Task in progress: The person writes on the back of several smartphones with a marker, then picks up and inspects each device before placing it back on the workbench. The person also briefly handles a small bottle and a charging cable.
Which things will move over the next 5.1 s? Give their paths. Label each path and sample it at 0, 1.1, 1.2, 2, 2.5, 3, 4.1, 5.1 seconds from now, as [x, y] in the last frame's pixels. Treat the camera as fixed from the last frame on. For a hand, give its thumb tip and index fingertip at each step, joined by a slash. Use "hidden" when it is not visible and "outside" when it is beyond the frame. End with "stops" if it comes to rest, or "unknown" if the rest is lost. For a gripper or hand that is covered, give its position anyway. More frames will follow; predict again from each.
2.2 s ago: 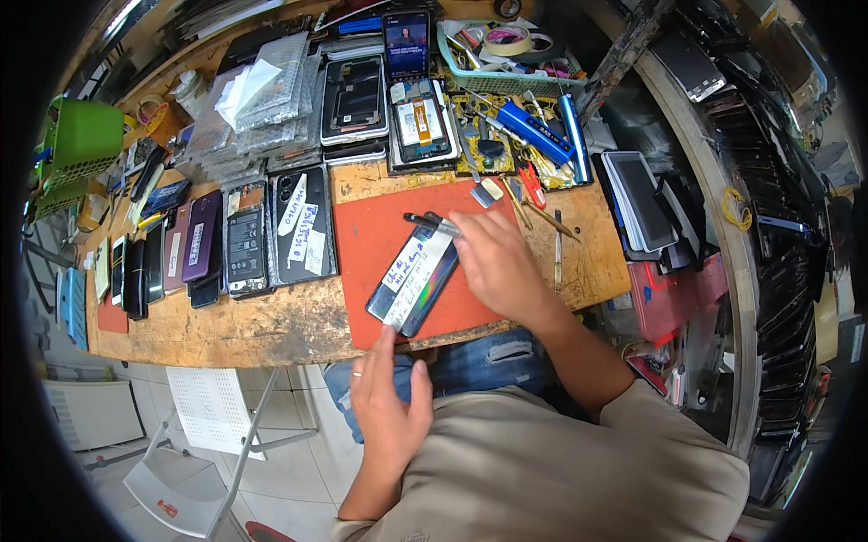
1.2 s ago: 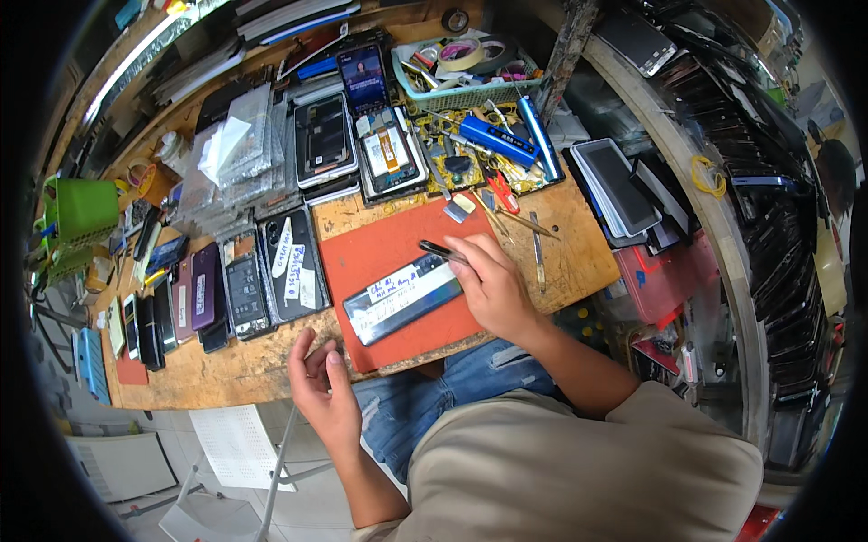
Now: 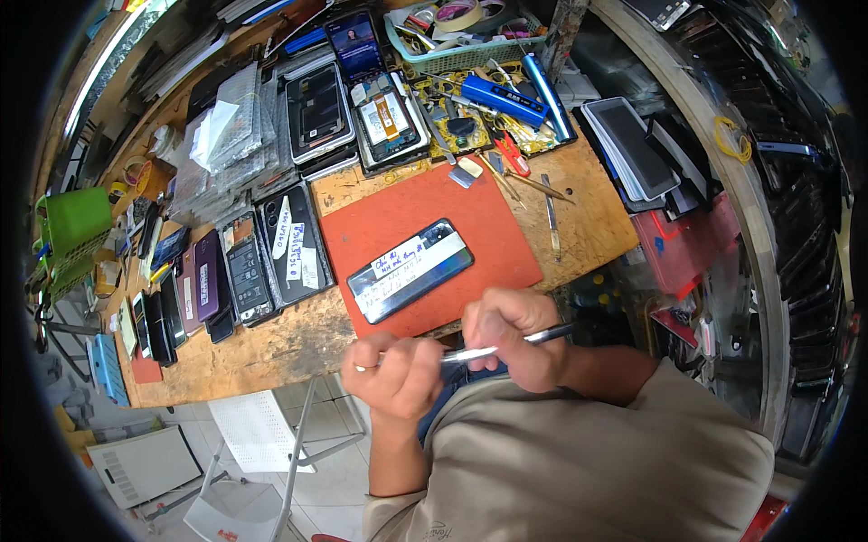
dark blue smartphone with white labels: [410, 271] [407, 288] stops
black and grey marker pen: [513, 344] [480, 279] [482, 283] [480, 257] [477, 265] [484, 263] [478, 333] [476, 249]
left hand: [405, 352]/[407, 349] [413, 329]/[370, 320] [413, 329]/[370, 320] [418, 329]/[370, 316] [419, 329]/[371, 317] [415, 328]/[371, 316] [440, 352]/[430, 345] [416, 323]/[374, 318]
right hand: [508, 303]/[503, 333] [445, 281]/[450, 276] [447, 286]/[451, 282] [446, 261]/[453, 253] [445, 268]/[451, 259] [447, 263]/[456, 256] [454, 357]/[449, 343] [439, 258]/[443, 252]

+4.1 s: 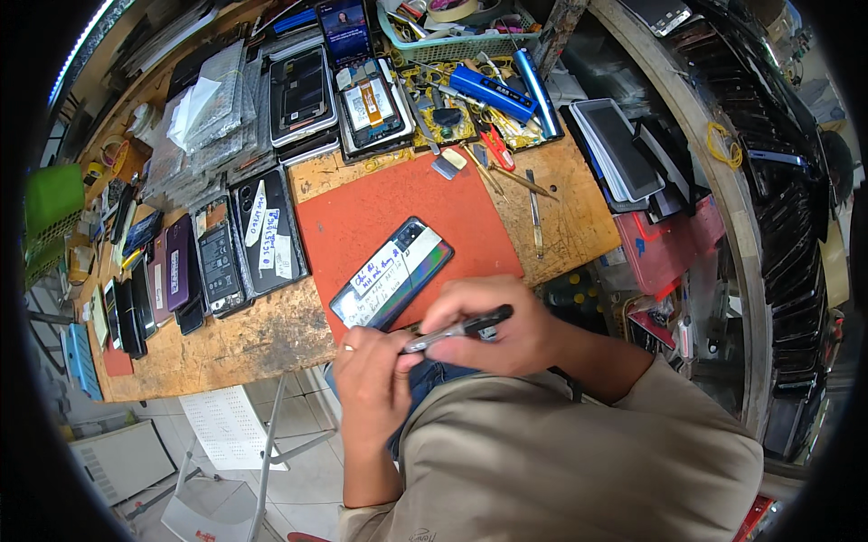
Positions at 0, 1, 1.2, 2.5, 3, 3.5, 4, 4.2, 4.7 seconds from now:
black and grey marker pen: [458, 329] [457, 242] [461, 243] [472, 229] [473, 226] [473, 222] [475, 222] [475, 222] [474, 250]
left hand: [419, 348]/[407, 341] [392, 318]/[349, 311] stops
right hand: [434, 354]/[429, 339] [418, 250]/[422, 245] [419, 251]/[424, 247] [430, 242]/[436, 238] [431, 238]/[438, 237] [433, 234]/[439, 234] [431, 234]/[435, 233] [431, 233]/[436, 232] [429, 255]/[436, 253]

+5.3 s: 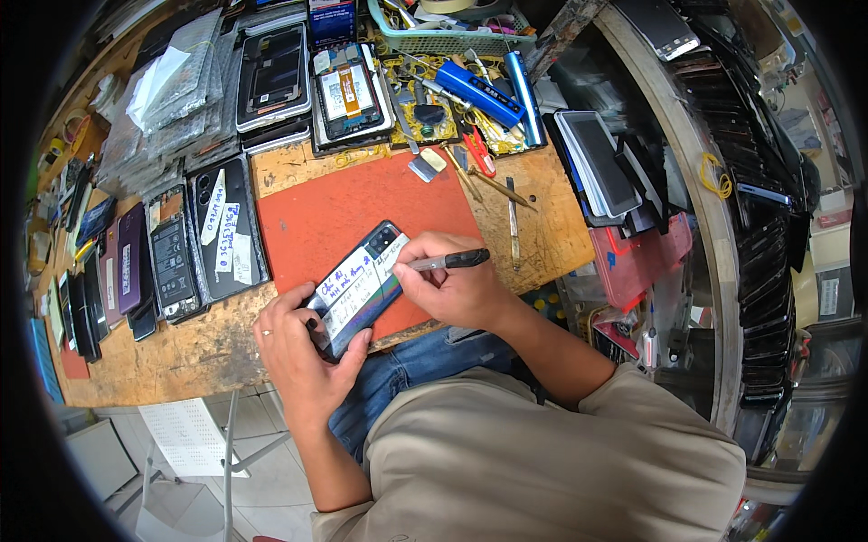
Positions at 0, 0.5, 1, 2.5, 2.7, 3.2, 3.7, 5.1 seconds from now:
dark blue smartphone with white labels: [359, 289] [360, 289] [360, 289] [361, 289] [360, 288] [361, 289] [361, 289] [381, 262]
black and grey marker pen: [445, 262] [447, 259] [449, 255] [465, 226] [459, 227] [459, 232] [464, 228] [286, 289]
left hand: [362, 333]/[315, 320] [363, 333]/[316, 322] [363, 332]/[316, 322] [360, 332]/[315, 324] [360, 333]/[314, 324] [360, 334]/[314, 324] [358, 332]/[312, 326] [290, 324]/[279, 315]
right hand: [397, 267]/[405, 264] [401, 262]/[409, 263] [404, 261]/[411, 261] [415, 238]/[419, 241] [416, 237]/[420, 240] [416, 242]/[420, 245] [419, 237]/[424, 239] [278, 321]/[302, 306]

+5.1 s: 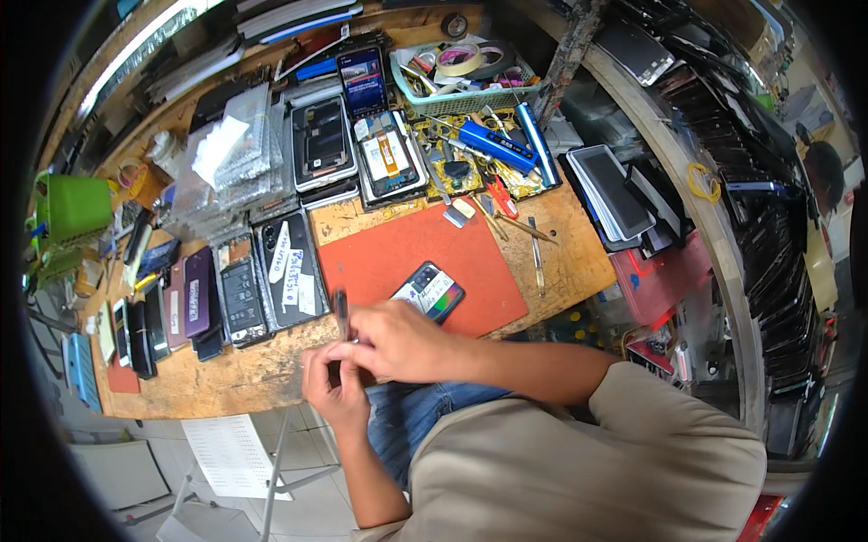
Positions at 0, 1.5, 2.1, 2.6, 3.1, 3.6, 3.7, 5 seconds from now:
dark blue smartphone with white labels: [425, 295] [415, 311] [377, 291] [392, 319] [358, 302] [273, 296] [296, 294] [363, 267]
yellow rubber band: hidden hidden hidden [402, 308] [374, 313] [315, 294] [325, 291] [370, 262]
left hand: [346, 351]/[336, 343] [404, 360]/[361, 302] [377, 320]/[344, 312] [388, 327]/[371, 332] [323, 335]/[319, 333] [241, 319]/[243, 309] [259, 314]/[260, 303] [340, 304]/[349, 290]
right hand: [337, 345]/[357, 333] [388, 233]/[392, 229] [386, 319]/[396, 314] [416, 293]/[419, 297] [389, 284]/[388, 291] [381, 299]/[354, 221] [379, 311]/[348, 222] [387, 253]/[384, 262]

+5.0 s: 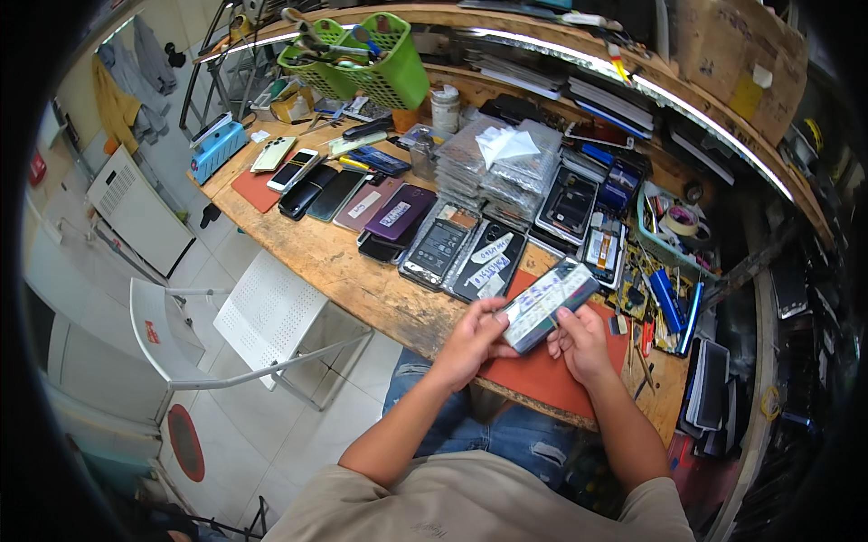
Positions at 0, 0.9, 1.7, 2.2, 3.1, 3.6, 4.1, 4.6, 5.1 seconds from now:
dark blue smartphone with white labels: [545, 305] [225, 186] [244, 159] [249, 148] stops
yellow rubber band: [544, 306] [225, 187] hidden hidden hidden hidden hidden hidden hidden
mint green smartphone: [273, 154] [273, 154] [273, 154] [273, 154] [375, 192] [592, 239] [598, 270] [598, 275] [612, 269]
left hand: [503, 314]/[513, 312] [210, 200]/[220, 200] [225, 169]/[228, 175] [294, 202]/[296, 194] [353, 222]/[365, 210] [565, 217]/[573, 221] [591, 253]/[581, 243] [556, 221]/[551, 233] [591, 265]/[592, 267]
right hand: [559, 310]/[549, 315] [483, 394]/[502, 381] [481, 401]/[508, 390] [471, 391]/[495, 381] [479, 387]/[491, 367] [589, 259]/[578, 257] [592, 287]/[582, 283] [597, 291]/[587, 286] [617, 281]/[611, 275]

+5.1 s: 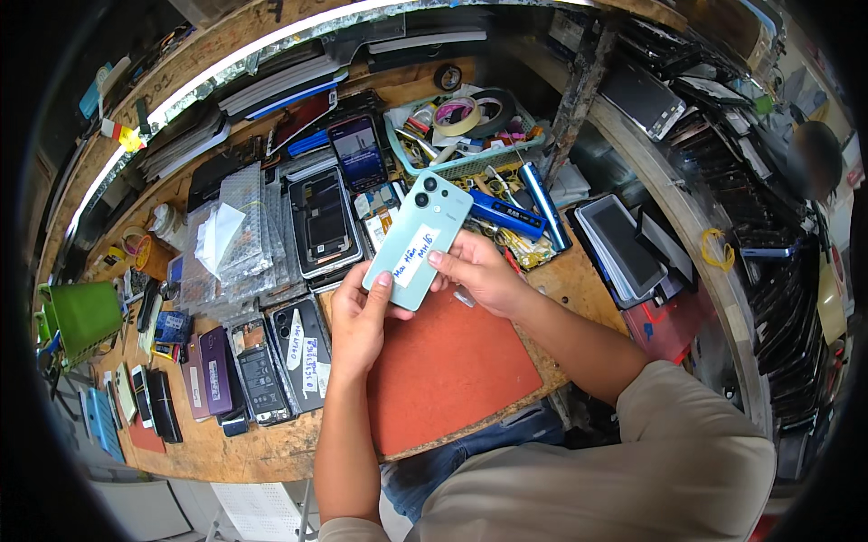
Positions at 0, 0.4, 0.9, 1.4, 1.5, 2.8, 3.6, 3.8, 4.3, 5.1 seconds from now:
mint green smartphone: [418, 241] [419, 235] [412, 235] [427, 246] [426, 251] [430, 257] [431, 252] [428, 255] stops
left hand: [387, 271]/[395, 261] [388, 269]/[394, 258] [384, 270]/[384, 257] [423, 299]/[419, 275] [379, 283]/[380, 269] [417, 302]/[403, 247] [454, 325]/[406, 250] [434, 296]/[410, 253] [401, 291]/[409, 251] [438, 328]/[409, 253]
right hand: [430, 254]/[422, 248] [434, 245]/[438, 225] [434, 246]/[435, 221] [452, 228]/[411, 231] [458, 231]/[406, 239] [471, 236]/[407, 255] [476, 233]/[410, 250] [471, 236]/[411, 251] [465, 244]/[407, 260] [467, 239]/[400, 260]

